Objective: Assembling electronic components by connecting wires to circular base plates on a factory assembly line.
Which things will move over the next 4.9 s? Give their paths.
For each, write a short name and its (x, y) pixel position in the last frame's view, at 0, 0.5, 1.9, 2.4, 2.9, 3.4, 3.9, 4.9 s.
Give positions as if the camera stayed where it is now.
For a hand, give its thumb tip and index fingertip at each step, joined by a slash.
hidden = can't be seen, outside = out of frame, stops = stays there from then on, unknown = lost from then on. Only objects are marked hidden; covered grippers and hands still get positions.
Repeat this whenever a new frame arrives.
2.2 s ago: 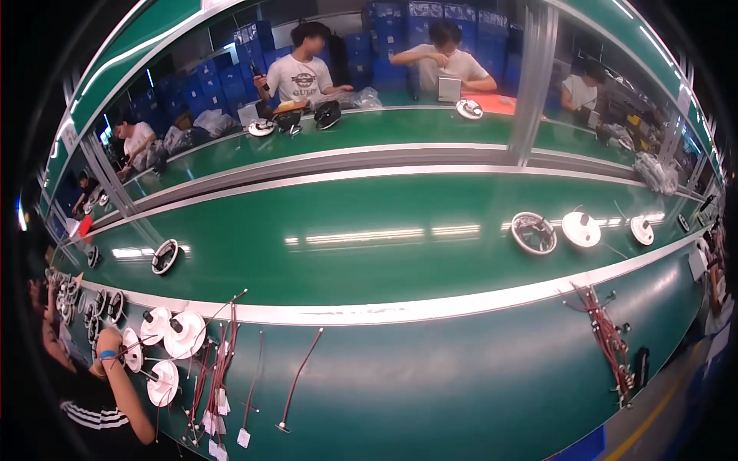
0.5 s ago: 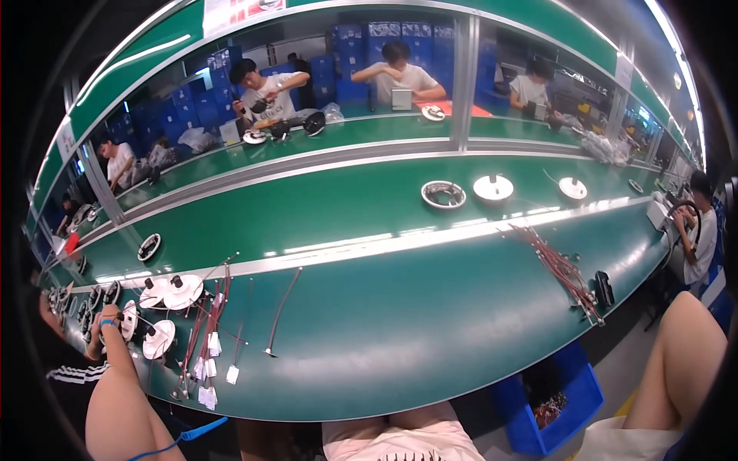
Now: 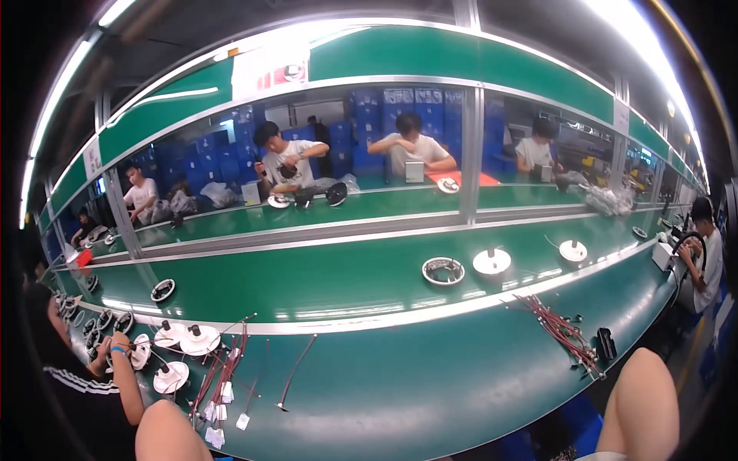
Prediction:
red wire with white tag: (251, 392) (251, 392) (313, 350) (286, 351) (305, 374) (418, 377) (454, 371) (454, 356)
red wire with small connector: (294, 369) (294, 369) (294, 369) (294, 369) (311, 370) (420, 375) (458, 372) (459, 357)
round white base plate with motor: (491, 262) (491, 262) (491, 262) (491, 262) (491, 262) (491, 262) (441, 266) (399, 337)
left hand: (267, 438)/(188, 411) (292, 405)/(262, 379) (314, 344)/(325, 349) (292, 350)/(294, 350) (309, 375)/(306, 374) (414, 387)/(411, 389) (427, 286)/(428, 272) (337, 360)/(342, 353)

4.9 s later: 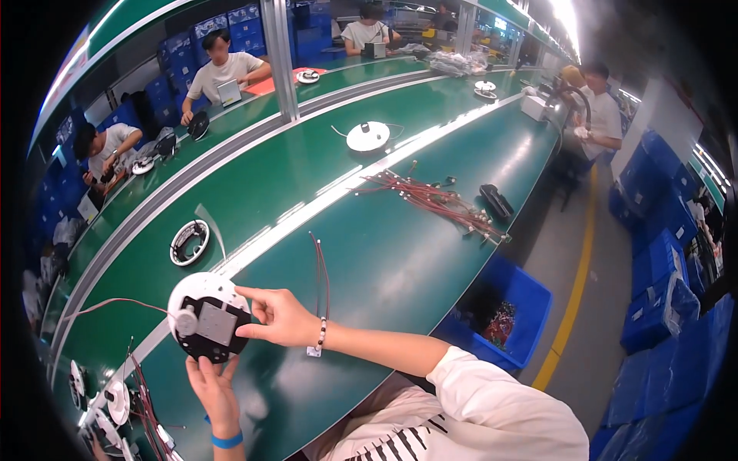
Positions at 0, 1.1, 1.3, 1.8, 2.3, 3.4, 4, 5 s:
round white base plate with motor: (210, 318) (247, 361) (253, 362) (258, 375) (258, 375) (299, 359) (301, 357) (304, 357)
left hand: (202, 356)/(204, 344) (266, 375)/(254, 367) (270, 377)/(264, 370) (182, 365)/(176, 343) (195, 348)/(189, 331) (276, 340)/(277, 335) stops
right hand: (242, 332)/(238, 293) (230, 341)/(233, 337) (205, 340)/(204, 332) (199, 347)/(196, 341) (209, 358)/(207, 356) (301, 328)/(294, 330) (303, 329)/(299, 327) (299, 322)/(299, 321)

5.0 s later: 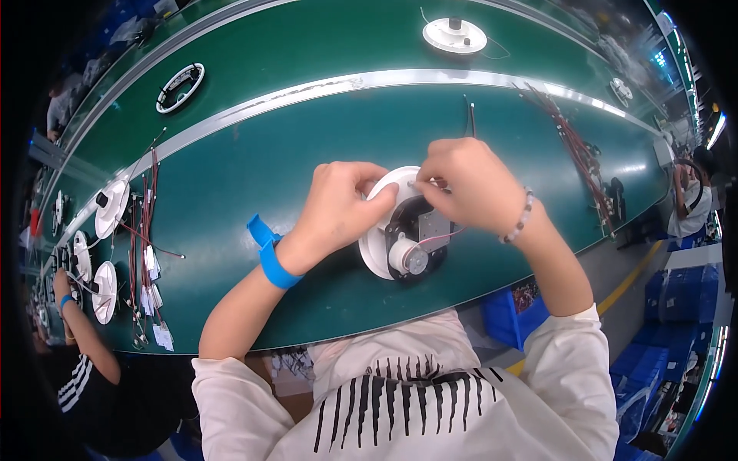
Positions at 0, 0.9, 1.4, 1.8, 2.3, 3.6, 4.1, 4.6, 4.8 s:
left hand: (390, 187)/(387, 177) (396, 190)/(391, 184) (408, 193)/(410, 195) (405, 194)/(408, 196) (397, 197)/(386, 172) (396, 207)/(413, 191) (392, 182)/(403, 188) (384, 180)/(394, 186) (382, 181)/(391, 186)
right hand: (430, 182)/(430, 180) (431, 184)/(428, 182) (428, 178)/(435, 173) (439, 181)/(444, 174) (524, 174)/(530, 162) (421, 193)/(426, 190) (416, 145)/(407, 132) (451, 149)/(446, 148) (449, 192)/(452, 186)

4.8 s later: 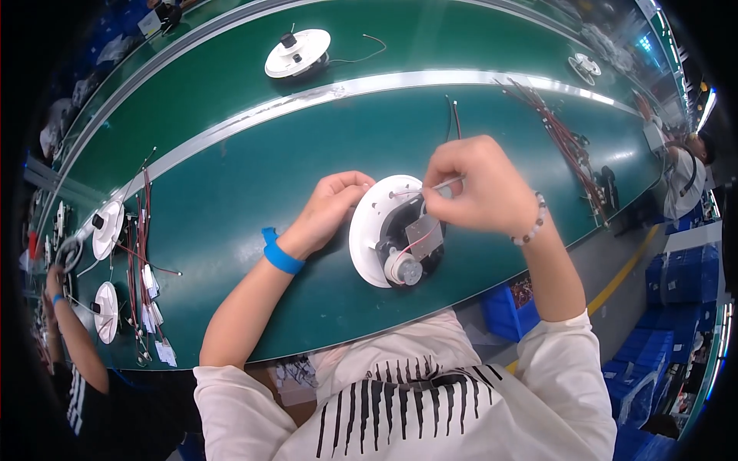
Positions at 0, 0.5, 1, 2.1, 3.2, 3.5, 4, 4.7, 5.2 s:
round white base plate with motor: (397, 232) (398, 231) (387, 242) (387, 248) (154, 160) (170, 181) (169, 198) stops
round white base plate with motor: (297, 54) (297, 54) (297, 54) (297, 54) (297, 54) (297, 54) (180, 84) (371, 220) (344, 236)
left hand: (370, 187)/(379, 192) (382, 189)/(394, 180) (297, 186)/(300, 192) (359, 208)/(369, 194) (149, 157)/(151, 174) (146, 181)/(144, 193) (206, 105)/(200, 97) (322, 238)/(328, 218) (328, 211)/(327, 216)
right hand: (435, 193)/(438, 188) (412, 195)/(415, 193) (403, 175)/(392, 203) (369, 197)/(377, 203) (385, 228)/(377, 219) (383, 234)/(377, 222) (381, 231)/(379, 218) (409, 171)/(399, 165) (340, 192)/(334, 187)

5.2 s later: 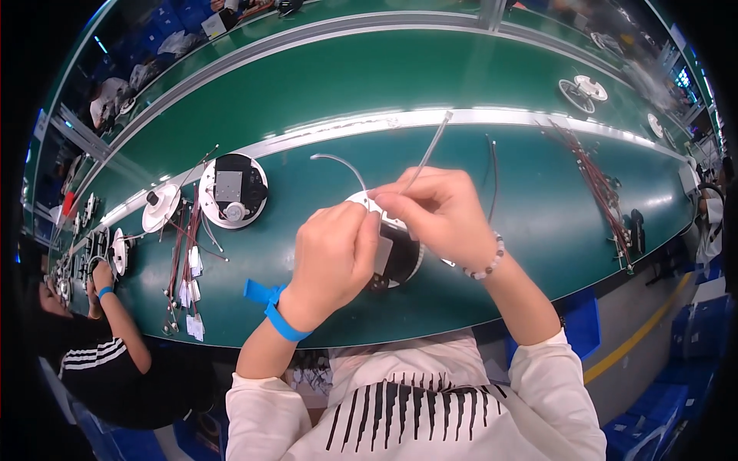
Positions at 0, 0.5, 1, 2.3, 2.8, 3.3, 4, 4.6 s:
round white base plate with motor: (383, 242) (383, 242) (385, 254) (393, 267) (392, 274) (386, 272) (305, 171) (305, 171)
round white base plate with motor: (590, 88) (590, 88) (590, 88) (590, 88) (590, 88) (590, 88) (590, 88) (539, 71)
left hand: (373, 224)/(371, 228) (382, 198)/(394, 191) (368, 222)/(371, 210) (388, 235)/(396, 223) (350, 210)/(352, 214) (305, 177)/(311, 176) (225, 198)/(236, 179) (217, 254)/(220, 242)
right hand: (384, 209)/(379, 204) (432, 197)/(421, 183) (440, 226)/(433, 221) (416, 234)/(415, 230) (397, 202)/(398, 242) (377, 241)/(384, 245) (405, 82)/(418, 89) (547, 84)/(546, 94)

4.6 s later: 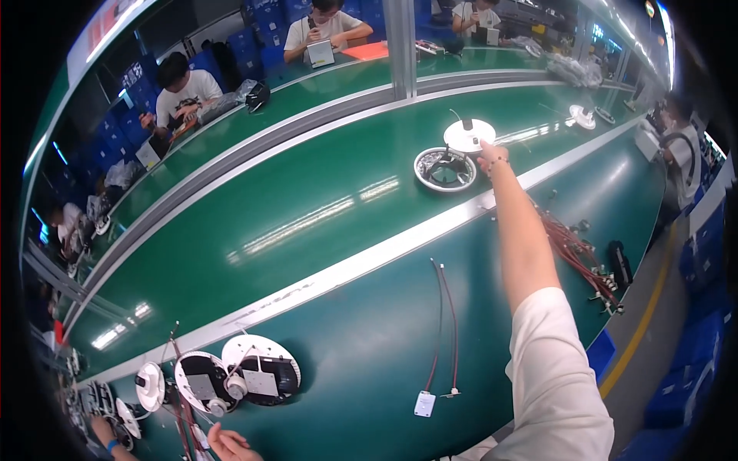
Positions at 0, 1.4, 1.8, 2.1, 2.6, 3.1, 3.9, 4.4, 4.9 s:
round white base plate with motor: (469, 136) (431, 258) (377, 419) (372, 420) (374, 443) (374, 443) (374, 443) (392, 417) (392, 419)
left hand: (218, 434)/(217, 423) (308, 418)/(304, 385) (330, 392)/(342, 365) (358, 413)/(321, 377) (352, 419)/(348, 401) (346, 402)/(348, 397) (351, 427)/(351, 412) (367, 406)/(366, 392) (366, 410)/(366, 396)
right hand: (481, 141)/(483, 152) (442, 251)/(413, 257) (379, 402)/(361, 385) (406, 359)/(387, 345) (339, 413)/(328, 403) (365, 423)/(335, 423) (385, 444)/(368, 437) (430, 403)/(423, 402) (413, 400)/(419, 400)

